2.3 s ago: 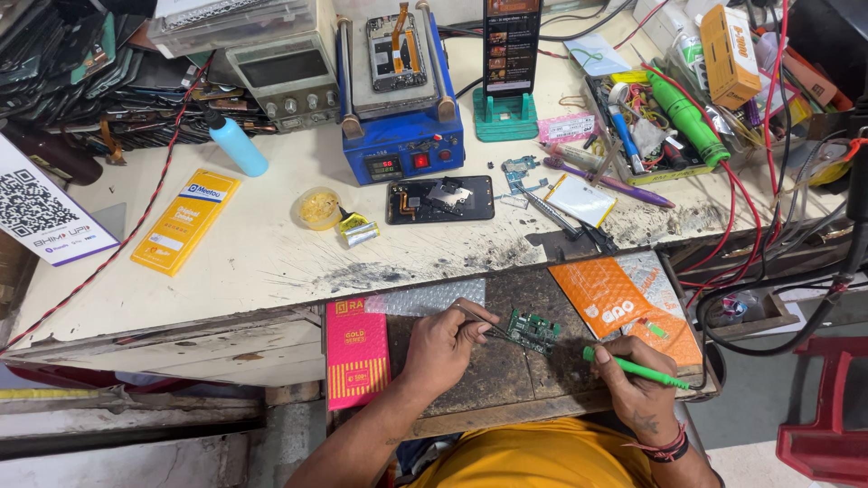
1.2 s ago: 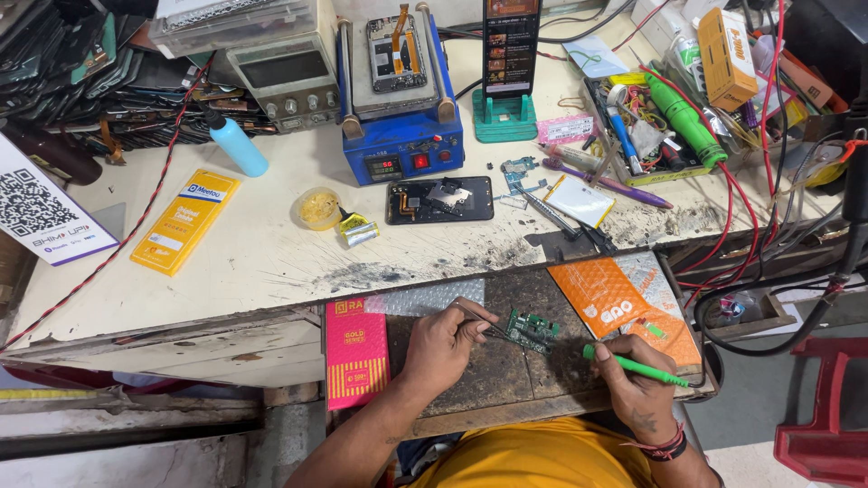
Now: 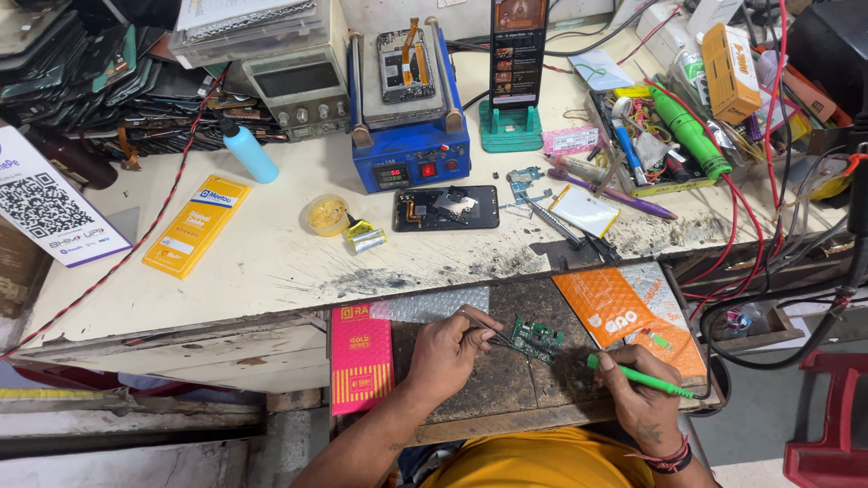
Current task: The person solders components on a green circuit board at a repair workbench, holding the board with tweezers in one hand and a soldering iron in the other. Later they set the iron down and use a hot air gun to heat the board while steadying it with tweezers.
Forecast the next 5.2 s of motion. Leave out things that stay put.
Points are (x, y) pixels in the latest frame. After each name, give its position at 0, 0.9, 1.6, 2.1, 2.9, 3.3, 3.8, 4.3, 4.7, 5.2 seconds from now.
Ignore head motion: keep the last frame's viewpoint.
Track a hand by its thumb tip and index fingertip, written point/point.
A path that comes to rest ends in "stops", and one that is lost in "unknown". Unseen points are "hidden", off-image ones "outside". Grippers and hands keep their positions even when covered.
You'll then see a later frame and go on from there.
green soldering iron: (623, 370) (630, 385) (636, 393) (636, 391) (633, 388) (633, 389) (631, 389) (633, 386) stops
left hand: (489, 328)/(492, 324) (492, 338)/(495, 335) stops
right hand: (605, 357)/(606, 364) (610, 369)/(613, 375) (616, 375)/(623, 386) (615, 373)/(622, 381) (611, 372)/(618, 379) (611, 372)/(616, 379) (610, 373)/(614, 379) (612, 371)/(615, 375) stops

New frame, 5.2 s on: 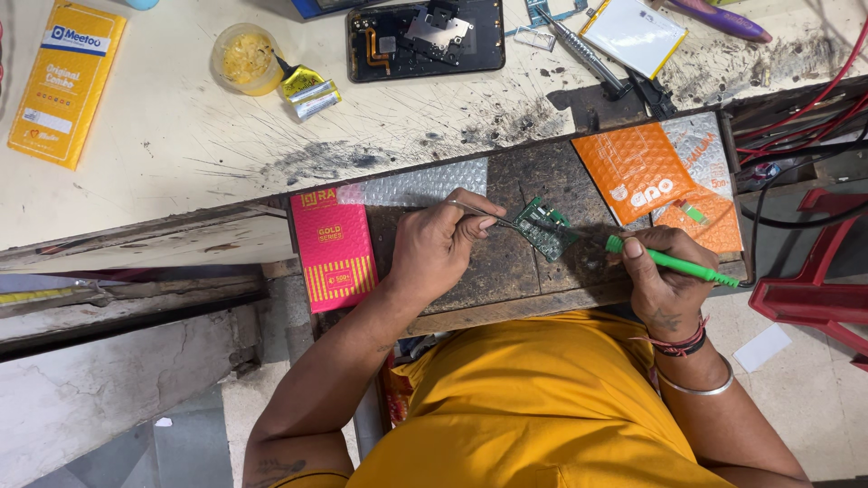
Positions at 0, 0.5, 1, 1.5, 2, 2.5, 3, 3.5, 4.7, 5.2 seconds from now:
green soldering iron: (651, 255) (651, 259) (654, 261) (655, 267) (655, 265) (656, 266) (655, 268) (649, 272) (647, 280) (651, 282)
right hand: (631, 239)/(630, 245) (632, 240)/(633, 249) (633, 240)/(636, 251) (637, 243)/(639, 255) (641, 238)/(643, 254) (639, 242)/(643, 254) (640, 243)/(644, 253) (632, 248)/(638, 258) (628, 254)/(638, 266) (636, 256)/(646, 270)

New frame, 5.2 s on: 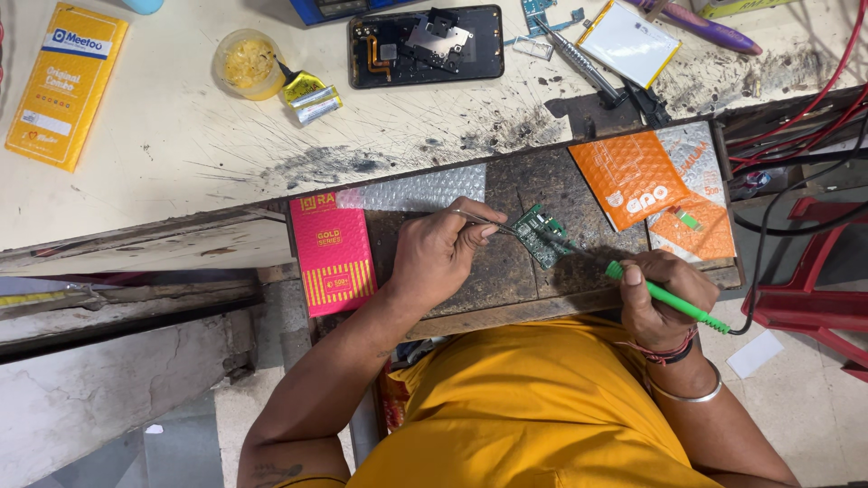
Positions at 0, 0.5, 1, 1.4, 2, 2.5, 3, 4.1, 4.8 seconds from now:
right hand: (632, 262)/(642, 276) (639, 261)/(646, 273) (637, 258)/(645, 270) (630, 264)/(640, 278) (623, 261)/(630, 273) (619, 254)/(625, 266) (623, 250)/(627, 262) (625, 249)/(628, 263) (616, 254)/(622, 267)

